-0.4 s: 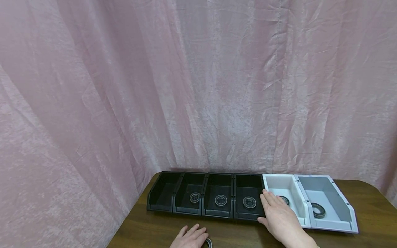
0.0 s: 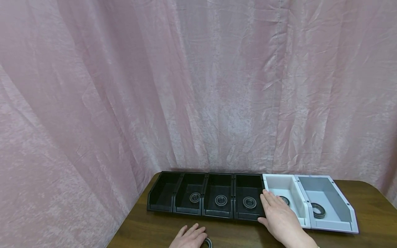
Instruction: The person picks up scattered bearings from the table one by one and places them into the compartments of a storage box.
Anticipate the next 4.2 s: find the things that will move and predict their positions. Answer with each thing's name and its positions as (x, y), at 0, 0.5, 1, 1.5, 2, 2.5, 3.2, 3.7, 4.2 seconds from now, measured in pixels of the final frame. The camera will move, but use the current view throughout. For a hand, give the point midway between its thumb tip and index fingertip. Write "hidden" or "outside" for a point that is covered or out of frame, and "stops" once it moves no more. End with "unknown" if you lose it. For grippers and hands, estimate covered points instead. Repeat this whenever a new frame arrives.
black and silver ball bearing: (206, 245) (205, 244) (205, 244) (203, 242) (198, 235) (191, 223) (179, 206) (173, 197) (169, 190)
left hand: (206, 244) (206, 244) (205, 245) (203, 244) (199, 236) (191, 225) (179, 207) (173, 197) (169, 191)

